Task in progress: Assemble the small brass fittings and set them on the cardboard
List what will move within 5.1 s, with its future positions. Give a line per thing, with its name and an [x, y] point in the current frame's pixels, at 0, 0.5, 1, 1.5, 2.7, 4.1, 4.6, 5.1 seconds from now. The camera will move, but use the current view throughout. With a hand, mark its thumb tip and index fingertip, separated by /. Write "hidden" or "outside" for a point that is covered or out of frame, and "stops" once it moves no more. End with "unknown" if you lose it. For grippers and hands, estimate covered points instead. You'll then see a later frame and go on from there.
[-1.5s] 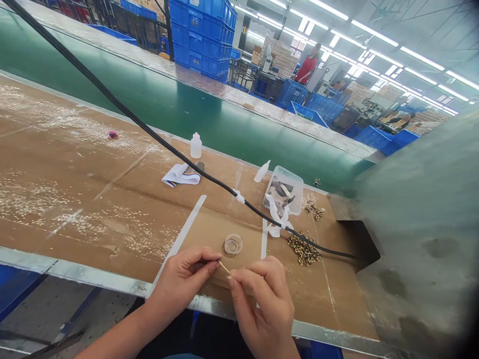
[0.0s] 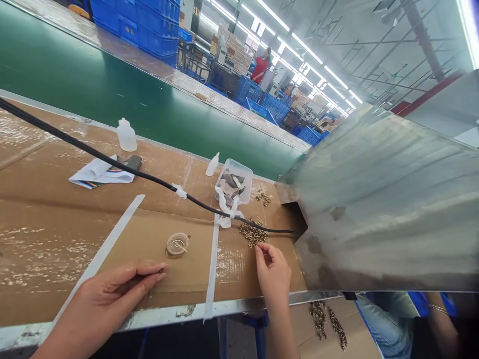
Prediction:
small dark blue part: [164, 269] [169, 279] [169, 283] [170, 287] [171, 292] [166, 305] stops
small brass fitting: hidden hidden [197, 279] [179, 285] [176, 289] [172, 300] stops
left hand: [159, 280]/[161, 268] [164, 287]/[170, 281] [163, 290]/[173, 283] [165, 292]/[172, 290] [162, 295]/[173, 293] [157, 302]/[164, 310] stops
right hand: [259, 248]/[257, 248] [254, 247]/[252, 248] [200, 274]/[196, 283] [184, 282]/[182, 290] [183, 289]/[178, 299] [174, 301]/[174, 314] stops

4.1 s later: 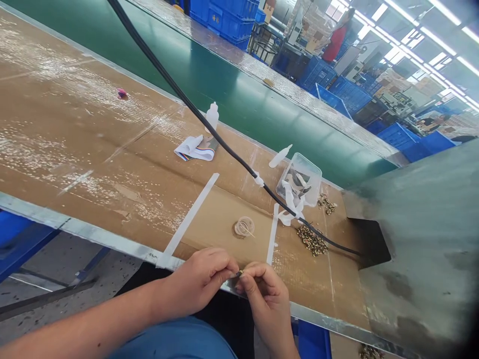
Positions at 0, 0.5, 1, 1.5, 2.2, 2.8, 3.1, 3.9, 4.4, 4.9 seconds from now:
left hand: [230, 269]/[235, 279] [233, 269]/[236, 280] [233, 269]/[236, 279] [234, 269]/[236, 280] [234, 270]/[236, 280] [234, 269]/[237, 280] [234, 270]/[236, 280] [234, 270]/[236, 281] [235, 270]/[237, 279] [240, 265]/[239, 270]
right hand: [244, 274]/[242, 286] [243, 276]/[242, 286] [244, 276]/[243, 286] [244, 276]/[243, 286] [245, 275]/[244, 285] [245, 276]/[244, 284] [244, 276]/[244, 284] [245, 275]/[244, 285] [245, 275]/[244, 283] [255, 271]/[247, 273]

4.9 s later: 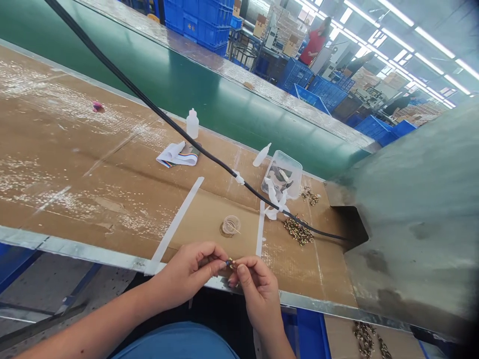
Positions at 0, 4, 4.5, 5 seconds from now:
small dark blue part: [228, 263] hidden hidden [223, 179]
small brass fitting: [232, 264] hidden [227, 182] [227, 182]

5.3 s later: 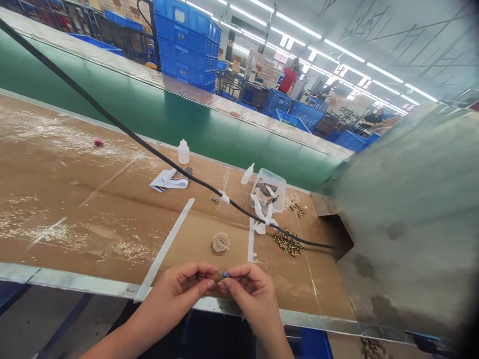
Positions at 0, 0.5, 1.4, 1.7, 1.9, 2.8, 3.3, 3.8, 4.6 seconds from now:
thin wooden stick: [223, 244] [223, 244] [223, 244] [223, 245] [222, 245] [221, 257] [218, 262] [217, 259] [226, 245]
small dark blue part: [225, 275] [218, 272] [209, 260] [208, 257] [207, 256] [207, 259] [208, 262] [207, 262] [205, 259]
left hand: [214, 281]/[219, 275] [214, 280]/[221, 273] [208, 267]/[212, 263] [207, 261]/[211, 260] [206, 260]/[210, 257] [205, 262]/[209, 258] [204, 264]/[210, 261] [205, 265]/[211, 261] [203, 263]/[206, 261]
right hand: [225, 280]/[229, 276] [220, 275]/[219, 276] [233, 258]/[232, 251] [229, 251]/[226, 248] [231, 250]/[227, 249] [237, 257]/[235, 265] [231, 264]/[227, 268] [231, 259]/[229, 265] [234, 248]/[231, 249]

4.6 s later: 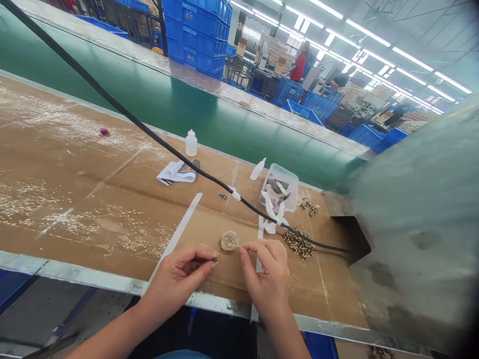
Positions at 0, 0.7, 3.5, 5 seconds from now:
thin wooden stick: [236, 245] [231, 258] [233, 243] [233, 243]
small dark blue part: [214, 259] [212, 258] hidden [226, 275]
large pile of brass fittings: [299, 244] [299, 244] [297, 266] [291, 268]
right hand: [246, 250]/[242, 251] [249, 263]/[247, 267] [309, 271]/[306, 263] [242, 276]/[239, 272]

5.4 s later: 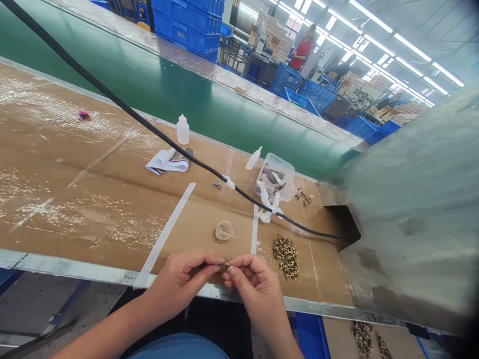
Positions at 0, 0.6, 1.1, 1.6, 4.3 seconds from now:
small dark blue part: [222, 265] [224, 267] [223, 271] [221, 275] [224, 277]
left hand: [217, 267]/[224, 268] [217, 268]/[227, 269] [212, 272]/[221, 273] [210, 279]/[220, 283] unknown
right hand: [230, 268]/[229, 270] [229, 269]/[228, 273] [228, 272]/[227, 279] [226, 275]/[226, 283] [222, 278]/[228, 276]

